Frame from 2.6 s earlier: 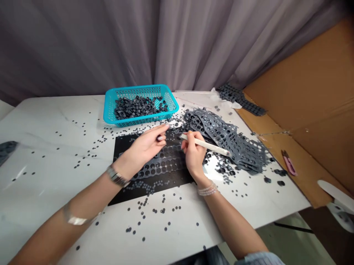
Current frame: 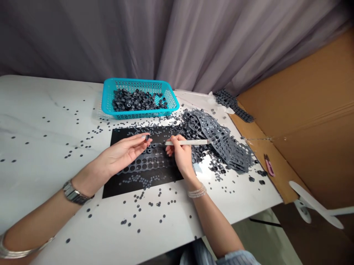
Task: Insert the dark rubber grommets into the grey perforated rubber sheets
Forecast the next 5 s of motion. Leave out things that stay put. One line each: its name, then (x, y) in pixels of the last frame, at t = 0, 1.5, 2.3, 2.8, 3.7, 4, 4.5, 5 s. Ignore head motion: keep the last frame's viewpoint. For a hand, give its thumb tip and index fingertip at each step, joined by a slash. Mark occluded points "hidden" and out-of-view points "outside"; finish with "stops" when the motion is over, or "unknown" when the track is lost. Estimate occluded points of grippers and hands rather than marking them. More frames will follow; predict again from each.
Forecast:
white craft knife: (188, 142) (172, 141) (184, 139) (187, 141) (172, 142) (168, 143) (180, 140) (171, 142)
left hand: (144, 139)/(146, 133) (155, 144)/(154, 147) (143, 132)/(143, 130) (150, 128)/(148, 128) (150, 150)/(152, 151) (150, 148)/(151, 152) (140, 136)/(144, 129) (146, 137)/(150, 136)
right hand: (172, 135)/(170, 143) (160, 138)/(162, 147) (170, 133)/(167, 141) (172, 131)/(170, 140) (157, 141)/(158, 150) (156, 141)/(158, 151) (165, 135)/(163, 142) (157, 138)/(157, 146)

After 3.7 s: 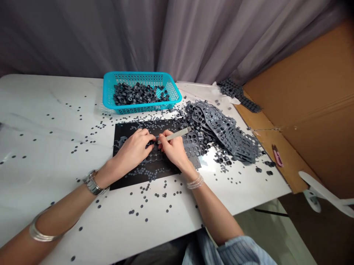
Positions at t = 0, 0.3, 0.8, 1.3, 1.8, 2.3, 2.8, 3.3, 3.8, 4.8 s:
white craft knife: (175, 135) (171, 136) (183, 132) (175, 135) (173, 133) (178, 132) (174, 134) (171, 134) (169, 132) (177, 129)
left hand: (153, 143)/(156, 145) (153, 142)/(154, 146) (143, 130)/(147, 123) (149, 131)/(153, 130) (151, 135)/(153, 138) (145, 130)/(149, 130) (145, 140)/(149, 137) (148, 142)/(151, 138) (146, 137)/(148, 141) (147, 137)/(152, 136)
right hand: (160, 134)/(161, 144) (159, 135)/(162, 144) (167, 128)/(166, 136) (160, 131)/(160, 140) (160, 132)/(161, 140) (164, 128)/(162, 136) (157, 132)/(159, 141) (156, 133)/(156, 142) (155, 133)/(157, 142) (164, 124)/(163, 129)

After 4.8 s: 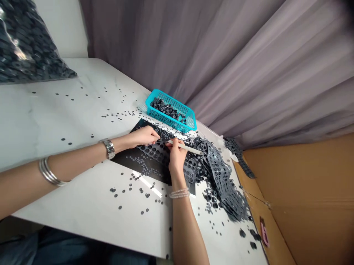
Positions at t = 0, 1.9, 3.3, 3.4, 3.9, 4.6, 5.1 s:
white craft knife: (184, 146) (176, 137) (210, 156) (212, 158) (202, 152) (193, 148) (194, 147)
left hand: (159, 139)/(163, 141) (160, 134)/(161, 135) (186, 130)/(184, 131) unknown
right hand: (177, 137)/(173, 142) (167, 136)/(164, 142) (205, 141)/(198, 142) (208, 142)/(200, 144) (197, 138)/(189, 143) (185, 137)/(180, 141) (186, 135)/(180, 140)

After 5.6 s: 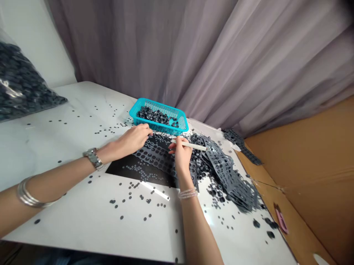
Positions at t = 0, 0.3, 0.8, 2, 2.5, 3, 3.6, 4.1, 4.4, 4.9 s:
white craft knife: (189, 144) (173, 143) (168, 141) (172, 140) (167, 138) (168, 139) (168, 139) (192, 145) (207, 151) (170, 134)
left hand: (148, 134)/(154, 134) (148, 145)/(154, 144) (150, 146)/(152, 148) (148, 133)/(151, 135) (152, 141)/(152, 145) (148, 138)/(148, 139) (146, 128)/(146, 129) (166, 135)/(163, 137) (178, 138)/(180, 136) (145, 138)/(149, 139)
right hand: (178, 135)/(173, 140) (162, 139)/(159, 145) (158, 140)/(156, 148) (161, 138)/(158, 145) (159, 138)/(158, 145) (159, 138)/(156, 145) (158, 138)/(156, 144) (187, 136)/(182, 139) (202, 139)/(196, 139) (159, 133)/(156, 139)

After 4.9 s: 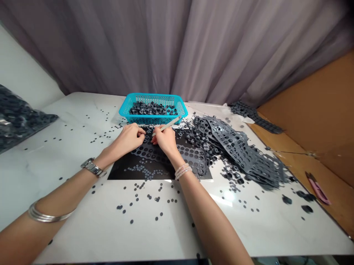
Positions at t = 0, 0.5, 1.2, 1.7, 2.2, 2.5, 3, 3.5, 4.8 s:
white craft knife: (168, 125) (164, 126) (164, 127) (172, 131) (170, 133) (173, 132) (166, 133) (162, 129) (161, 131)
left hand: (143, 136)/(148, 135) (146, 138)/(150, 136) (132, 120)/(129, 121) (139, 127)/(138, 127) unknown
right hand: (156, 127)/(154, 134) (153, 129)/(153, 136) (154, 130)/(153, 136) (159, 127)/(157, 133) (158, 129)/(156, 136) (158, 128)/(156, 136) (152, 134)/(152, 142) (152, 134)/(151, 141) (145, 139)/(146, 144)

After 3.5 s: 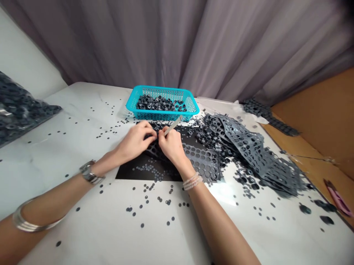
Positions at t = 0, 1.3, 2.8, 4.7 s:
left hand: (153, 134)/(154, 137) (150, 131)/(157, 125) (134, 132)/(133, 127) unknown
right hand: (161, 131)/(161, 138) (156, 136)/(157, 142) (157, 133)/(155, 139) (156, 132)/(154, 140)

